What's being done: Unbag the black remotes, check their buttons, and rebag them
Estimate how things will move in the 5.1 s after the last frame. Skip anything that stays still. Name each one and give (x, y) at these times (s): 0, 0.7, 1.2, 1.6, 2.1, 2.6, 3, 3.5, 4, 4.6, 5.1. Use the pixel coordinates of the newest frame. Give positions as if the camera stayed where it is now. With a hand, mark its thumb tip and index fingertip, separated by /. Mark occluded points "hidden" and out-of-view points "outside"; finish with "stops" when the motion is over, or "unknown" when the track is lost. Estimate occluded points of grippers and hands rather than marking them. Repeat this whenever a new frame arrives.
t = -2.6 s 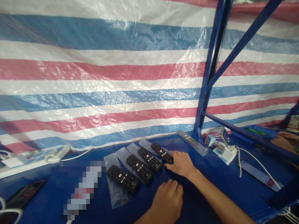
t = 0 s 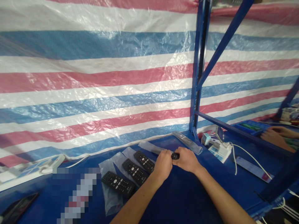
black remote control: (165, 153) (160, 154) (170, 147) (175, 145) stops
black remote control: (145, 162) (145, 162) (145, 162) (144, 164) (147, 160) (159, 152) (160, 153) (164, 155) (169, 163) (167, 166) (162, 163)
clear plastic sleeve: (154, 149) (162, 155) (169, 146) (176, 146) stops
clear plastic sleeve: (131, 155) (131, 155) (131, 155) (131, 155) (131, 155) (139, 158) (140, 157) (139, 156) (139, 156) (138, 155) (135, 155)
left hand: (167, 155)/(171, 158) (174, 172)/(178, 173) (155, 184)/(160, 187) (146, 179)/(147, 176) (149, 176)/(149, 175) (154, 172)/(153, 174) (151, 170)/(152, 171) (151, 169)/(152, 170) (152, 166)/(151, 168) (148, 165)/(150, 166) (147, 160)/(147, 161)
right hand: (172, 159)/(175, 158) (178, 154)/(173, 153) (172, 150)/(178, 151) (151, 165)/(159, 164) (152, 165)/(158, 164) (162, 158)/(168, 156) (165, 160)/(169, 159) (170, 162)/(176, 163) (179, 168)/(184, 168) (176, 172)/(178, 168) (169, 170)/(173, 167)

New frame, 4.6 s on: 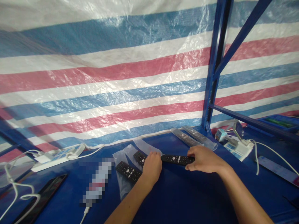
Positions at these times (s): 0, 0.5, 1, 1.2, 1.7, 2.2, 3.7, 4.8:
black remote control: (178, 160) (173, 157) (168, 158) (167, 157) (163, 154) (162, 153) (173, 142) (173, 142)
black remote control: (142, 159) (142, 159) (142, 159) (142, 159) (142, 159) (142, 159) (143, 164) (160, 153)
clear plastic sleeve: (148, 148) (145, 147) (149, 145) (148, 144) (151, 148) (162, 153) (173, 143) (173, 143)
clear plastic sleeve: (132, 154) (132, 154) (132, 154) (132, 154) (132, 154) (132, 154) (132, 154) (143, 156)
left hand: (158, 157)/(160, 159) (157, 153)/(157, 154) (158, 153)/(160, 155) (155, 155)/(158, 154) (162, 155)/(165, 158) (175, 168)/(179, 163) (146, 180)/(148, 177) (157, 172)/(155, 172)
right hand: (187, 167)/(190, 163) (180, 164)/(184, 162) (173, 165)/(178, 162) (172, 163)/(176, 161) (172, 164)/(174, 162) (179, 158)/(176, 156) (150, 171)/(156, 168) (166, 162)/(172, 159)

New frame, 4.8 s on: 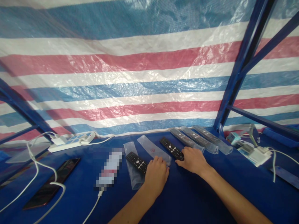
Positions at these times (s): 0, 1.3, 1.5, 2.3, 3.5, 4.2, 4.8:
black remote control: (172, 149) (179, 150) (181, 160) (168, 158) (161, 154) (175, 142) (177, 144)
black remote control: (139, 164) (139, 164) (139, 164) (139, 164) (139, 164) (139, 164) (150, 161)
clear plastic sleeve: (154, 150) (152, 144) (151, 144) (147, 144) (162, 155) (175, 142) (178, 145)
left hand: (167, 167)/(165, 167) (152, 155)/(154, 156) unknown
right hand: (177, 159)/(183, 156) (186, 160)/(191, 161) (192, 168)/(198, 169) (174, 166)/(178, 165) (174, 154)/(174, 153) (171, 149)/(178, 146) (160, 169)/(164, 165)

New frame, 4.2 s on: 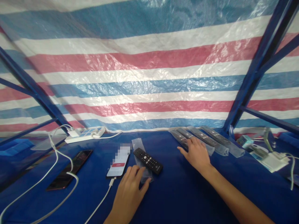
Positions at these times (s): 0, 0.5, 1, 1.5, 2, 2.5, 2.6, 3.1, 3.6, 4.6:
black remote control: (148, 161) (157, 157) (173, 152) (175, 161) (173, 162) (164, 161) (163, 159) (167, 165) (162, 159) (162, 152)
clear plastic sleeve: (142, 161) (145, 158) (146, 146) (145, 145) (145, 145) (146, 146) (145, 147) (156, 148) (153, 148) (161, 151)
left hand: (148, 176)/(147, 170) (144, 173)/(147, 177) (152, 157)/(152, 158) (152, 153)/(154, 158) (153, 154)/(155, 158) (159, 158)/(163, 160) (161, 159)/(165, 162) (164, 158)/(167, 164) (164, 159)/(167, 164) (168, 181)/(167, 187)
right hand: (179, 148)/(185, 145) (167, 165)/(171, 163) (179, 159)/(185, 162) (187, 170)/(195, 172) (183, 171)/(190, 172) (171, 169)/(176, 168) (170, 168)/(174, 166) (173, 167)/(175, 169) (170, 174)/(179, 173) (167, 159)/(172, 158)

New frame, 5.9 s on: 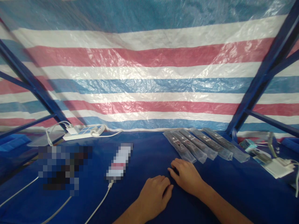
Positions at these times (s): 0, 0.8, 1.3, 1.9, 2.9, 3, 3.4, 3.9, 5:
black remote control: (178, 147) (166, 152) (159, 158) (162, 161) (164, 161) (165, 160) (164, 158) (174, 152) (152, 166)
clear plastic sleeve: (179, 147) (166, 154) (162, 164) (164, 164) (162, 157) (162, 153) (158, 142) (145, 116) (150, 156)
left hand: (170, 185)/(169, 190) (162, 165)/(162, 168) (150, 141)/(150, 143) (151, 140)/(151, 143) (153, 125)/(153, 127) (154, 125)/(153, 127) (152, 111)/(151, 113) (132, 91)/(132, 95) (137, 135)/(137, 136)
right hand: (171, 165)/(173, 170) (173, 164)/(173, 170) (174, 160)/(179, 169) (174, 161)/(179, 170) (177, 156)/(182, 165) (177, 156)/(182, 165) (167, 174)/(174, 168) (178, 165)/(182, 167) (174, 156)/(180, 155)

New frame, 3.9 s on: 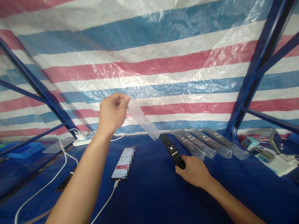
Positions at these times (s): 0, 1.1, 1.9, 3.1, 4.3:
black remote control: (188, 144) (188, 144) (175, 150) (179, 151) (179, 149)
black remote control: (173, 152) (153, 165) stops
clear plastic sleeve: (190, 146) (190, 146) (175, 150) (177, 150) (167, 122)
clear plastic sleeve: (143, 119) (152, 157) (149, 156) stops
left hand: (130, 99)/(130, 102) (139, 138)/(139, 139) (165, 138)/(164, 139) (161, 135)/(163, 133) (161, 97)/(163, 100)
right hand: (177, 164)/(182, 166) (173, 156)/(179, 155) (181, 159)/(186, 167) (187, 150)/(193, 159) (181, 159)/(185, 160)

